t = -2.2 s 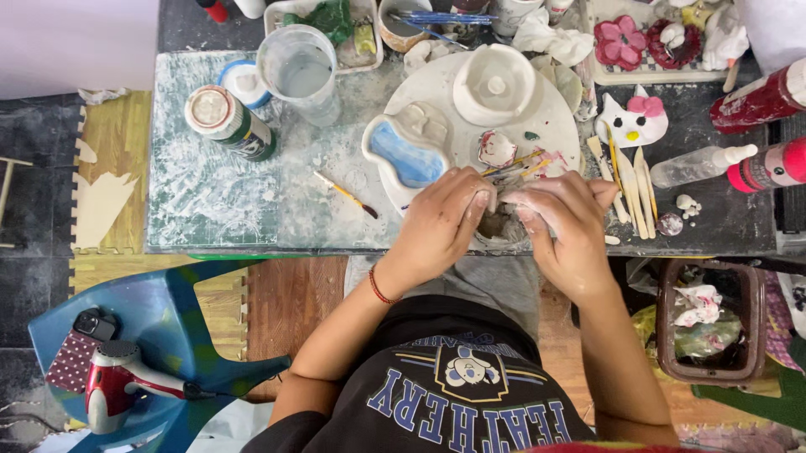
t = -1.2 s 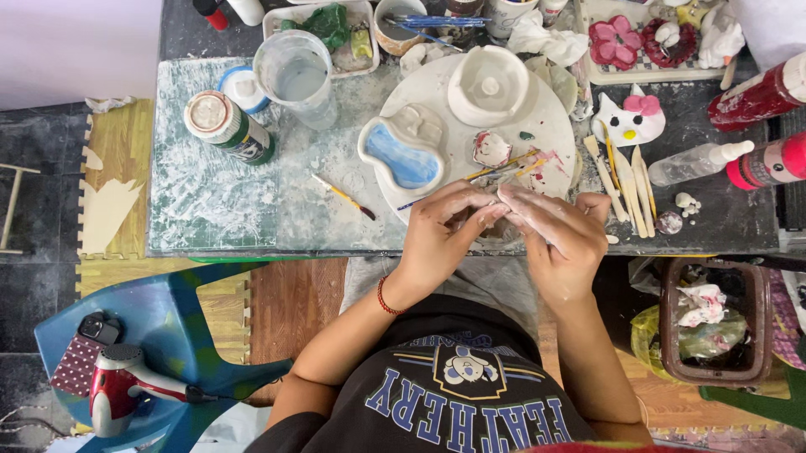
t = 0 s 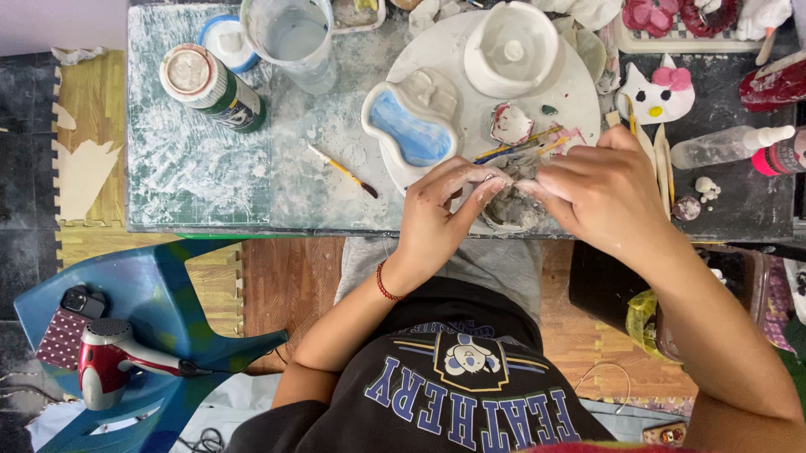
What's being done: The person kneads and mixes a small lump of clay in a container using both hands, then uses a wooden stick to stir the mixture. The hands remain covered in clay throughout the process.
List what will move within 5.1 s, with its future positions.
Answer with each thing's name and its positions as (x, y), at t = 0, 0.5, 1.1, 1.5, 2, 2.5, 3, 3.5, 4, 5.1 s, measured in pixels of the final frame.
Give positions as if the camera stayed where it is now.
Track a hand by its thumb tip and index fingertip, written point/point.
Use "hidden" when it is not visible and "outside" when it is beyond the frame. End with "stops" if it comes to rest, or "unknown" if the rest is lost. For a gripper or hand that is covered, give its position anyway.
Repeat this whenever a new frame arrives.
lump of wet grey clay: (515, 195) (514, 197) (514, 198) (520, 197) (530, 189) (534, 193) (535, 191) (538, 189) (535, 190) (528, 190)
left hand: (495, 187)/(497, 174) (490, 182)/(493, 169) (498, 187)/(504, 174) (516, 198)/(516, 183) (525, 181)/(527, 167) (534, 188)/(531, 171) (530, 183)/(528, 166) (524, 180)/(522, 165) (521, 179)/(519, 162) (516, 174)/(515, 159)
right hand: (527, 188)/(550, 191) (532, 181)/(545, 168) (520, 207)/(540, 172) (516, 196)/(529, 188) (538, 178)/(547, 168) (549, 187)/(565, 190) (542, 183)/(573, 192) (566, 180)/(575, 166) (547, 165)/(568, 172) (535, 182)/(559, 186)

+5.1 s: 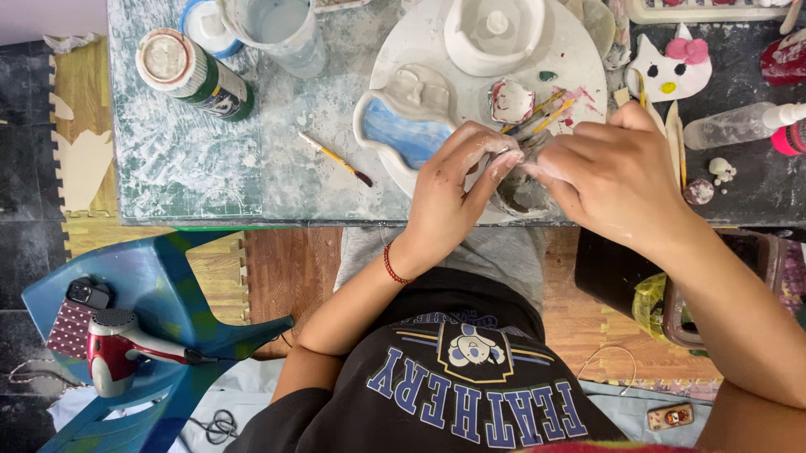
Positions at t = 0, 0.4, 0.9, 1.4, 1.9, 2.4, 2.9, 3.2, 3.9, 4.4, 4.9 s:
left hand: (513, 162)/(511, 147) (513, 163)/(512, 147) (515, 168)/(514, 150) (528, 183)/(528, 168) (540, 190)/(543, 176) (518, 173)/(516, 167) (516, 175)/(516, 166) (519, 176)/(517, 167) (517, 176)/(517, 170) (519, 177)/(520, 168) (522, 173)/(513, 174)
right hand: (533, 170)/(559, 174) (539, 180)/(552, 169) (541, 196)/(558, 183) (546, 207)/(562, 167) (544, 203)/(563, 192) (566, 181)/(564, 164) (577, 164)/(586, 156) (576, 167)/(576, 149) (562, 178)/(563, 160) (563, 171)/(575, 177) (561, 172)/(576, 174)

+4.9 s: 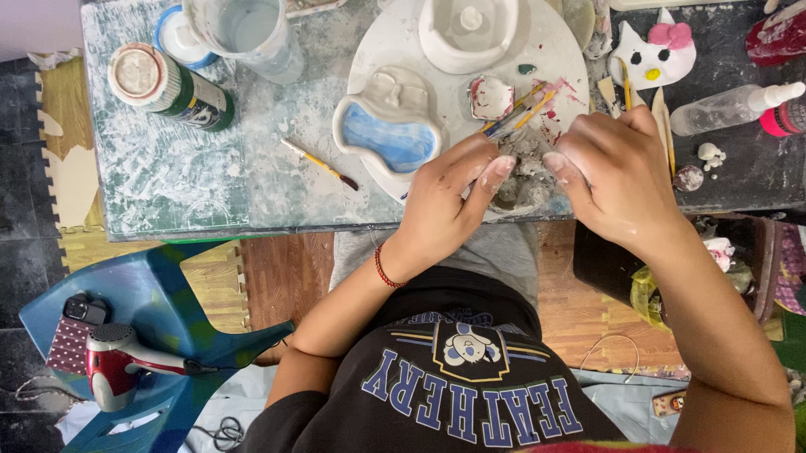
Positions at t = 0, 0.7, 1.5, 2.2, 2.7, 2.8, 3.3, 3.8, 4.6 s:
left hand: (508, 166)/(500, 167) (520, 184)/(513, 185) (532, 177)/(525, 184) (509, 167)/(507, 160) (506, 167)/(507, 162) (502, 166)/(503, 162) (501, 164)/(491, 170) (537, 190)/(545, 184) (499, 159)/(504, 158)
right hand: (551, 162)/(567, 162) (520, 203)/(541, 173) (546, 173)/(553, 164) (546, 178)/(561, 165) (549, 171)/(562, 174) (535, 173)/(563, 182) (534, 180)/(548, 169) (522, 193)/(540, 175) (564, 176)/(573, 162)

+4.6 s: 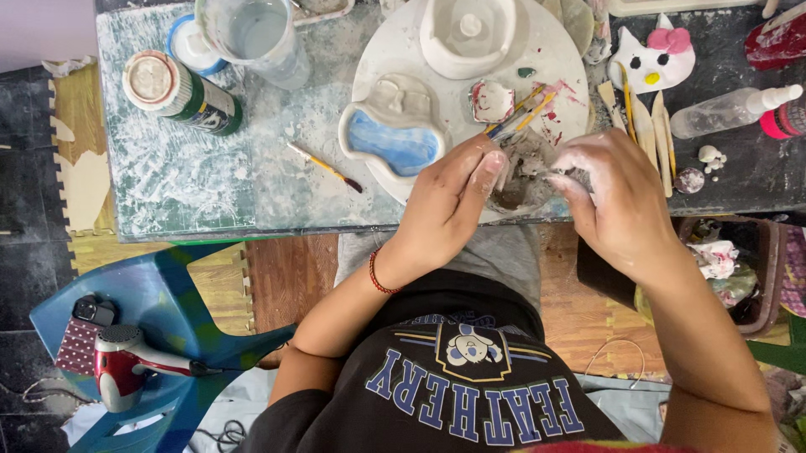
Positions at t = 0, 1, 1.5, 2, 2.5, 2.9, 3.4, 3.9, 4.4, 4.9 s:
left hand: (493, 161)/(498, 160) (492, 167)/(495, 166) (495, 170)/(491, 169) (498, 170)/(492, 168) (497, 172)/(493, 170) (498, 172)/(494, 169) (497, 172)/(491, 168) (497, 171)/(491, 166) (495, 170)/(484, 164) (532, 230)/(510, 159)
right hand: (558, 178)/(566, 164) (543, 185)/(548, 184) (543, 179)/(557, 186) (542, 181)/(558, 170) (546, 184)/(558, 177) (564, 184)/(567, 176) (550, 178)/(571, 188) (551, 182)/(569, 182) (556, 182)/(563, 174) (540, 183)/(556, 170)

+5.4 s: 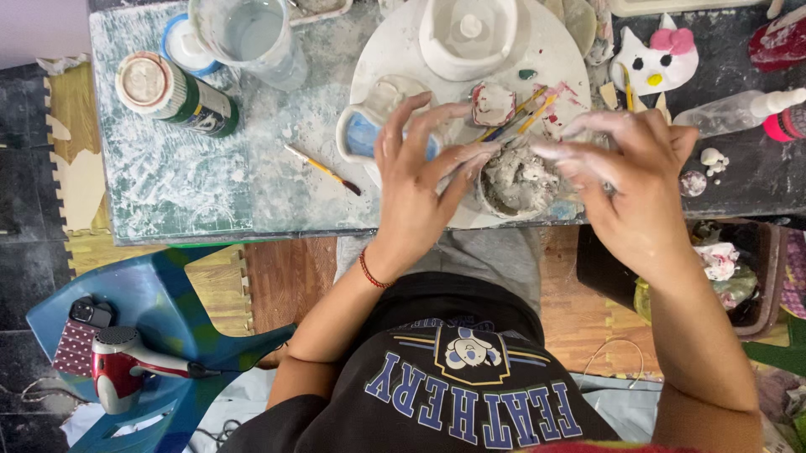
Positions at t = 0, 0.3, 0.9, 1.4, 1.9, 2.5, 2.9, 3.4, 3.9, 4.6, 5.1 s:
left hand: (476, 165)/(489, 147) (458, 143)/(474, 120) (493, 126)/(485, 89) (542, 154)/(542, 148) (501, 153)/(495, 146) (502, 159)/(494, 154) (505, 158)/(496, 149) (511, 156)/(503, 150) (516, 151)/(514, 140) (508, 143)/(505, 126) (520, 162)/(510, 155)
right hand: (561, 167)/(548, 158) (557, 113)/(558, 93) (538, 85)/(541, 80) (546, 148)/(549, 150) (551, 190)/(559, 173) (533, 177)/(553, 178) (549, 176)/(559, 167) (549, 174)/(565, 182) (535, 175)/(549, 167) (534, 168)/(552, 170) (544, 161)/(561, 146)

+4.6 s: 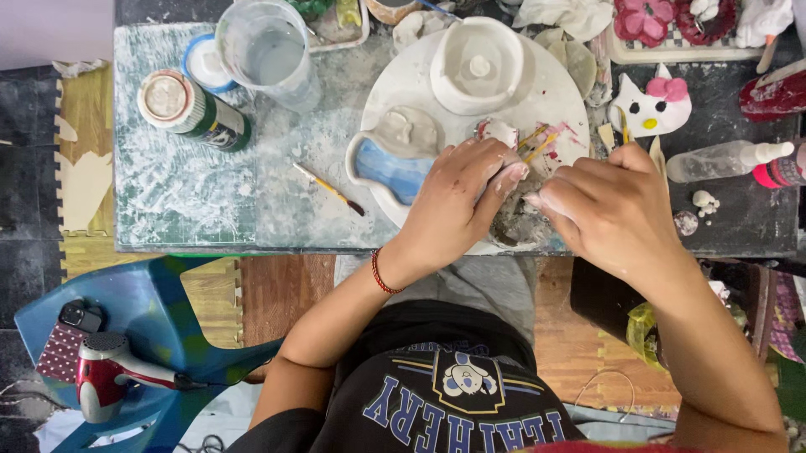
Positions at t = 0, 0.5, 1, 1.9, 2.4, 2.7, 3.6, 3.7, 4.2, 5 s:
lump of wet grey clay: (521, 213) (536, 214) (546, 219) (533, 213) (527, 219) (521, 207) stops
left hand: (517, 177)/(515, 160) (527, 195)/(518, 188) (550, 214)/(543, 220) (530, 206)/(531, 194) (538, 190)/(541, 188) (511, 178)/(538, 147) (548, 144)/(567, 123) (549, 131)/(573, 124) (537, 158)/(551, 137) (553, 139)/(552, 126)
right hand: (538, 201)/(556, 204) (551, 197)/(568, 183) (558, 208)/(557, 205) (557, 164)/(560, 145) (543, 195)/(554, 172) (576, 190)/(581, 182) (544, 214)/(549, 209) (545, 210)/(551, 194) (566, 219)/(557, 200) (559, 195)/(561, 190)

